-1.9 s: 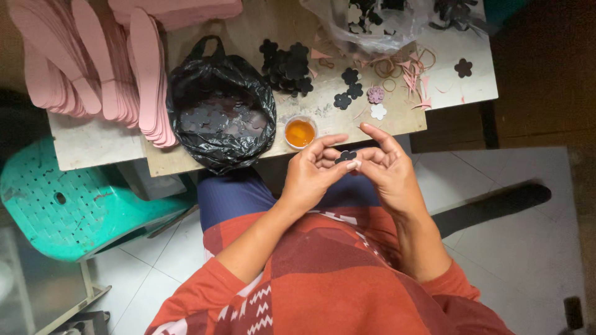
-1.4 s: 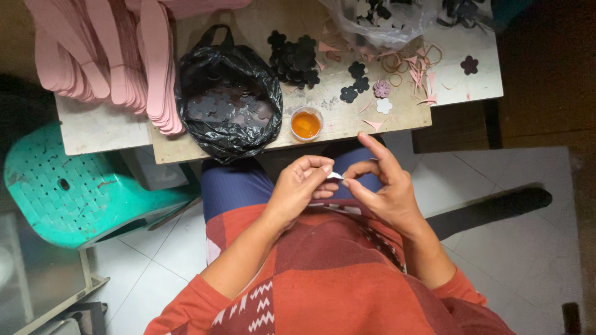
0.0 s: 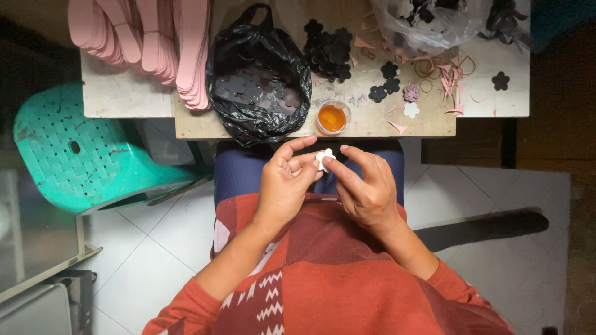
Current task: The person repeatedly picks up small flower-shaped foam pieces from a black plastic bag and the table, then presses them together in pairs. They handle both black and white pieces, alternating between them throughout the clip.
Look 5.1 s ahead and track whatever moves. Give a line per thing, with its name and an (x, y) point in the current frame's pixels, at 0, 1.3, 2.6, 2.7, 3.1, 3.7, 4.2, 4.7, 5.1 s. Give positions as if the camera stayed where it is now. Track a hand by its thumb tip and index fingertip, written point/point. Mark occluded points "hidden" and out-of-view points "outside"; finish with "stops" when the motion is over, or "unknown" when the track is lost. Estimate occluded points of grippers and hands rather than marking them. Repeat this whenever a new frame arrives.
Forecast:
black flower piece with white back: (324, 159) (335, 165) (331, 161) (332, 161) (328, 155) (328, 159) (327, 170) (331, 174) (334, 171)
dark gray flower piece: hidden hidden (238, 77) (241, 79) (256, 94) (277, 109) (315, 167) (320, 174) (320, 173)
left hand: (315, 162)/(314, 140) (314, 150)/(314, 145) (245, 65)/(258, 75) (244, 64)/(247, 75) (269, 82)/(264, 78) (274, 106)/(276, 102) (314, 166)/(311, 163) (313, 165)/(325, 153) (311, 162)/(320, 149)
right hand: (341, 177)/(328, 158) (347, 170)/(364, 135) (343, 166)/(353, 135) (343, 167)/(353, 136) (340, 162)/(350, 128) (341, 162)/(350, 129) (339, 172)/(345, 136) (345, 174)/(348, 142) (350, 171)/(352, 140)

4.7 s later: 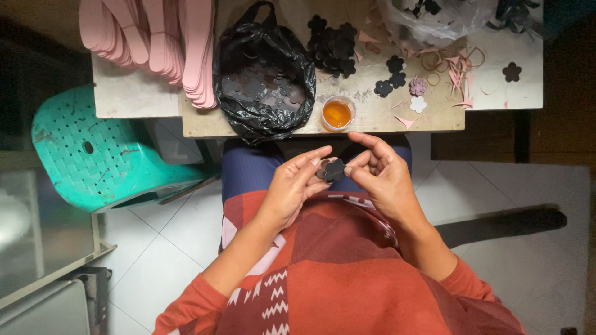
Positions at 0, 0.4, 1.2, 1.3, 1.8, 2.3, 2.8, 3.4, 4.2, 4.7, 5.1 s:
left hand: (316, 160)/(328, 149) (315, 158)/(324, 144) (311, 153)/(325, 142) (311, 154)/(325, 142) (312, 155)/(325, 141) (326, 165)/(323, 142) (324, 164)/(320, 142) (328, 168)/(318, 145) (328, 169)/(316, 143) (301, 154)/(296, 140) (326, 171)/(319, 147)

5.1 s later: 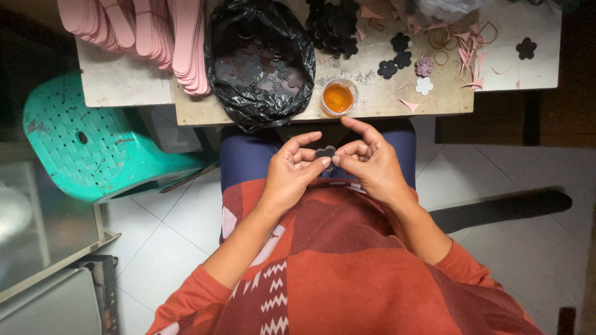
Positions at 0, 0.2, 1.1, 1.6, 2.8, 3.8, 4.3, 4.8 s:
black flower piece with white back: (326, 156) (323, 155) (322, 152) (351, 37) hidden hidden hidden hidden
dark gray flower piece: (326, 156) (323, 155) (322, 152) (351, 37) hidden hidden hidden hidden
black flower piece with white back: (387, 69) (387, 69) (387, 69) hidden (413, 76) (345, 141) (341, 148) (321, 143)
left hand: (324, 159)/(317, 134) (325, 157)/(316, 133) (325, 156)/(315, 132) (310, 142)/(303, 118) (324, 139)/(321, 121) (336, 148)/(327, 123) (334, 151)/(325, 127) (315, 146)/(313, 128)
right hand: (338, 159)/(345, 122) (342, 153)/(347, 119) (332, 153)/(341, 116) (360, 24)/outside (408, 68)/(431, 26) (341, 186)/(355, 140) (361, 168)/(398, 120) (364, 125)/(357, 110)

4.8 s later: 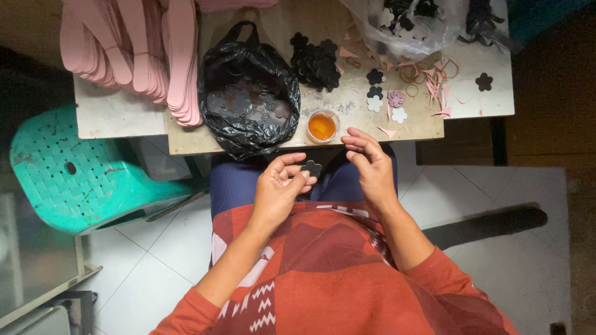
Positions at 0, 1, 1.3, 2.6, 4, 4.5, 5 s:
black flower piece with white back: (312, 169) (299, 167) (300, 164) (310, 171) (318, 173) (321, 171) (311, 171)
left hand: (306, 173)/(303, 155) (294, 163)/(289, 147) (292, 162)/(288, 145) (301, 169)/(295, 148) (279, 87)/(263, 64) (282, 94)/(262, 81) (252, 88)/(248, 74)
right hand: (351, 152)/(344, 139) (308, 142)/(322, 123) (315, 150)/(334, 138) (323, 183)/(313, 172) (329, 178)/(337, 153) (331, 177)/(339, 151) (322, 175)/(328, 151)

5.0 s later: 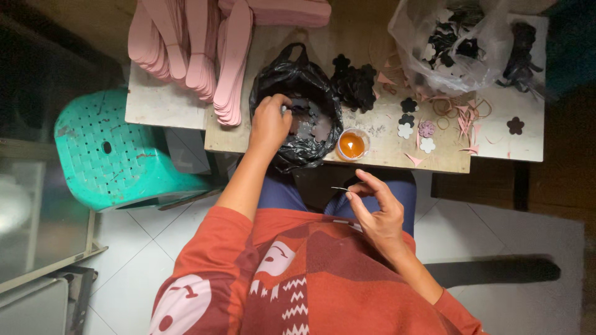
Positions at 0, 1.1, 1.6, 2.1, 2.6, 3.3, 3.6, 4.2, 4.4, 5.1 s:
black flower piece with white back: (340, 188) (343, 185) (342, 184) (343, 185) (341, 189) (343, 198) (340, 211) (336, 218) stops
dark gray flower piece: hidden (287, 105) (283, 127) (286, 148) (288, 161) (330, 198) (334, 211) (334, 218) stops
left hand: (297, 100)/(295, 87) (300, 113)/(294, 111) (285, 130)/(288, 128) (282, 134)/(284, 126) (290, 150)/(266, 126) (322, 185)/(329, 162) (323, 176)/(327, 168) (326, 181)/(326, 171) (326, 181)/(325, 171) (333, 219)/(324, 168)
right hand: (350, 194)/(361, 171) (353, 192)/(364, 167) (351, 192)/(363, 167) (352, 193)/(365, 168) (355, 193)/(364, 167) (357, 198)/(360, 165) (355, 208)/(352, 173) (349, 214)/(345, 175) stops

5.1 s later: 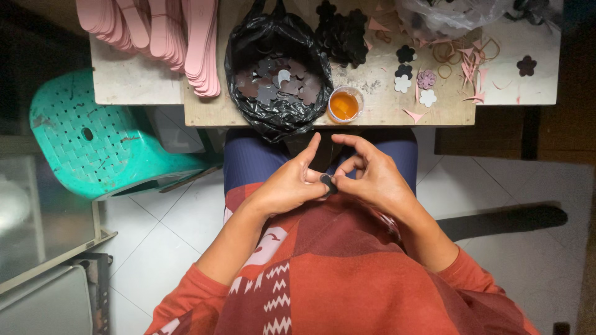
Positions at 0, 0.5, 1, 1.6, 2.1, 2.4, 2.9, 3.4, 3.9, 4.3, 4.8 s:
black flower piece with white back: (329, 183) (328, 183) (322, 158) (327, 155) (328, 154) (328, 156) (328, 158) (332, 160) stops
dark gray flower piece: (328, 184) (328, 184) (321, 158) (327, 156) (328, 155) (328, 157) (328, 158) (332, 160) stops
left hand: (325, 188)/(313, 136) (326, 184)/(315, 135) (317, 157)/(297, 120) (323, 158)/(289, 117) (323, 158)/(289, 120) (323, 157)/(292, 122) (314, 149)/(302, 127) (331, 170)/(314, 133) (330, 167)/(313, 133) (330, 167)/(312, 130) (302, 156)/(299, 145)
right hand: (338, 180)/(335, 138) (338, 179)/(336, 137) (340, 167)/(347, 129) (337, 161)/(348, 127) (337, 162)/(348, 126) (338, 161)/(349, 125) stops

